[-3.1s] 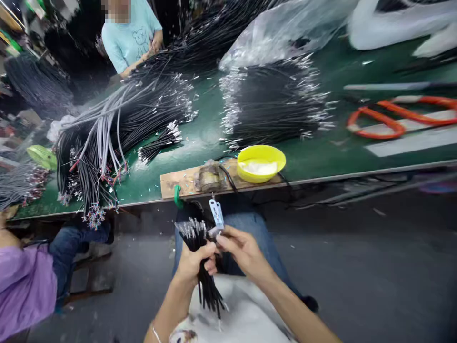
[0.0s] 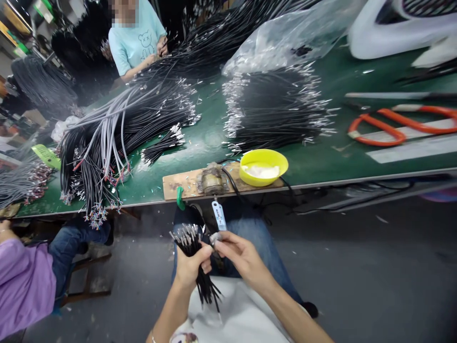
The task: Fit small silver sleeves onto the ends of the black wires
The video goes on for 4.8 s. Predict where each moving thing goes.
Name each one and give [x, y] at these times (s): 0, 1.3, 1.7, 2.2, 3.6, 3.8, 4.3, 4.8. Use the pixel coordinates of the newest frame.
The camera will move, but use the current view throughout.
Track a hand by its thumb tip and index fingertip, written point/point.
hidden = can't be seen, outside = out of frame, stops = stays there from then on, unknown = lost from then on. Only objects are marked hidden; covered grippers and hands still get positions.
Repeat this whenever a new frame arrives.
bundle of short black wires: [198, 261] hidden [191, 248] [200, 240] [212, 282] [212, 280] [207, 276] [208, 275]
right hand: [215, 240]/[214, 241] [226, 242]/[221, 245] [216, 201]/[220, 219] [219, 198]/[211, 214] [213, 253]/[221, 264] [215, 247]/[225, 262] [215, 244]/[223, 260] [215, 243]/[217, 257]

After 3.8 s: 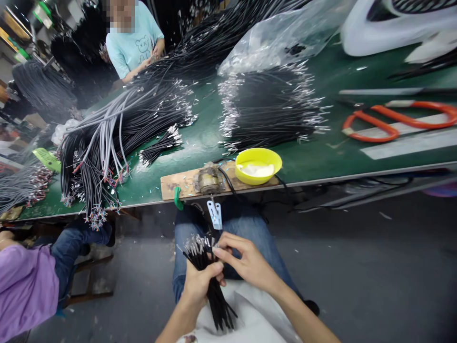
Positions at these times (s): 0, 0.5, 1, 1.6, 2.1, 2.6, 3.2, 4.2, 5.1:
bundle of short black wires: [209, 278] [204, 275] [205, 274] [201, 271] [200, 271] [193, 265] [186, 245] [191, 233] [203, 268]
left hand: [222, 260]/[215, 260] [212, 252]/[206, 256] [210, 250]/[207, 258] [210, 252]/[207, 262] [210, 246]/[206, 253] [211, 253]/[209, 262] [210, 245]/[201, 245] [219, 238]/[209, 238] [221, 254]/[215, 247]
right hand: [212, 245]/[222, 261] [212, 243]/[221, 258] [212, 242]/[214, 256] [211, 245]/[211, 247] [212, 242]/[214, 251] [217, 243]/[218, 244] [206, 203]/[214, 218] [210, 197]/[205, 218] [218, 231]/[223, 241]

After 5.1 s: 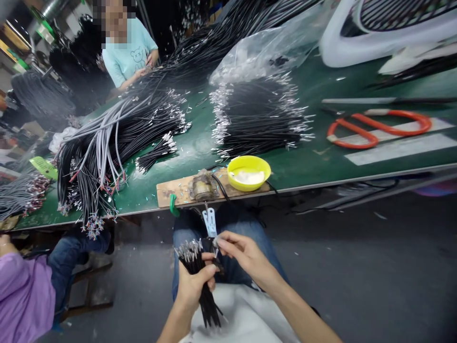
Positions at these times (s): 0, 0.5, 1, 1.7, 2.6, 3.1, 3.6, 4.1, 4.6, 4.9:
bundle of short black wires: [199, 278] [201, 285] [211, 290] [204, 284] [199, 282] [200, 284] [200, 288] [200, 285] stops
left hand: [216, 263]/[212, 256] [214, 277]/[212, 266] [223, 274]/[231, 285] [220, 269]/[222, 274] [209, 261]/[207, 269] [210, 261]/[206, 264] [211, 265]/[206, 268] [214, 260]/[204, 262] [208, 262]/[209, 269] [208, 258]/[209, 271]
right hand: [214, 239]/[219, 249] [211, 243]/[214, 252] [209, 247]/[212, 254] [206, 252]/[206, 252] [207, 248]/[213, 259] [207, 246]/[212, 255] [217, 239]/[216, 256] [208, 250]/[211, 259] [212, 250]/[212, 259] [212, 254]/[211, 253]

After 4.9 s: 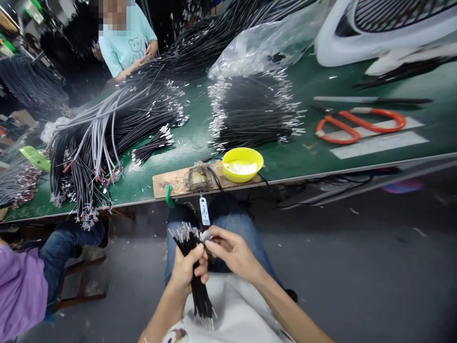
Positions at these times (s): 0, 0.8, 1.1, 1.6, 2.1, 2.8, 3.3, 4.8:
bundle of short black wires: [195, 270] [186, 245] [178, 240] [185, 242] [185, 255] [184, 255] [183, 253] [187, 253]
left hand: [201, 244]/[201, 257] [209, 240]/[201, 244] [202, 235]/[194, 239] [208, 232]/[198, 237] [201, 243]/[199, 234] [202, 241]/[199, 238] [197, 236]/[193, 239] [196, 237]/[196, 248]
right hand: [204, 239]/[203, 240] [202, 222]/[212, 230] [197, 196]/[199, 211] [201, 192]/[201, 210] [208, 220]/[215, 233] [198, 225]/[207, 234] [199, 233]/[196, 225] [198, 229]/[199, 236]

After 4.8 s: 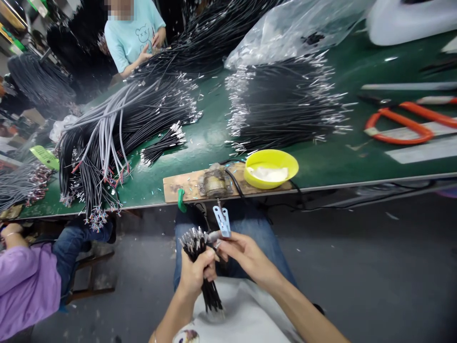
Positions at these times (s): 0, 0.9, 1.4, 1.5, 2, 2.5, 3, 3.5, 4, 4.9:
bundle of short black wires: [202, 265] [196, 247] [199, 247] [201, 251] [205, 271] [209, 278] [211, 278] [212, 272] [205, 259] [201, 255]
left hand: [213, 249]/[212, 260] [220, 246]/[216, 249] [223, 248]/[217, 250] [224, 251]/[221, 255] [216, 257]/[218, 253] [214, 254]/[216, 248] [224, 261]/[221, 268] [233, 256]/[219, 266] [234, 257]/[221, 260] [232, 250]/[217, 257]
right hand: [216, 241]/[216, 247] [219, 204]/[212, 222] [236, 210]/[220, 228] [237, 219]/[228, 235] [216, 254]/[216, 261] [222, 250]/[230, 265] [226, 245]/[231, 261] [224, 242]/[231, 256] [229, 238]/[237, 245] [234, 209]/[219, 227]

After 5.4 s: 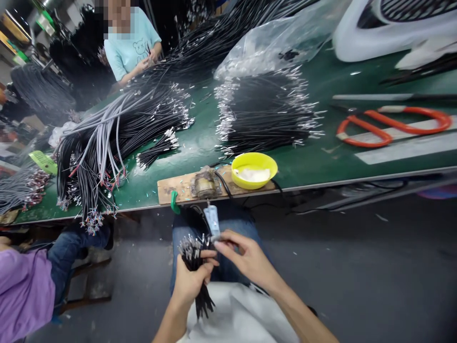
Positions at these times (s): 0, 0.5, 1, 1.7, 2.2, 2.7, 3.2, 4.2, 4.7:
bundle of short black wires: [196, 271] [202, 277] [199, 274] [203, 276] [203, 282] [199, 272] [191, 255] [201, 273] [200, 271]
left hand: [214, 256]/[212, 254] [206, 254]/[209, 251] [204, 253]/[207, 247] [207, 252]/[205, 262] [205, 254]/[206, 270] [213, 257]/[207, 268] [214, 254]/[212, 256] [214, 252]/[208, 259] [209, 248]/[203, 255]
right hand: [211, 244]/[214, 246] [207, 246]/[214, 258] [210, 243]/[215, 257] [208, 245]/[210, 256] [208, 251]/[210, 253] [209, 249]/[218, 259] [214, 241]/[220, 247] [218, 253]/[216, 247] [212, 246]/[213, 242]

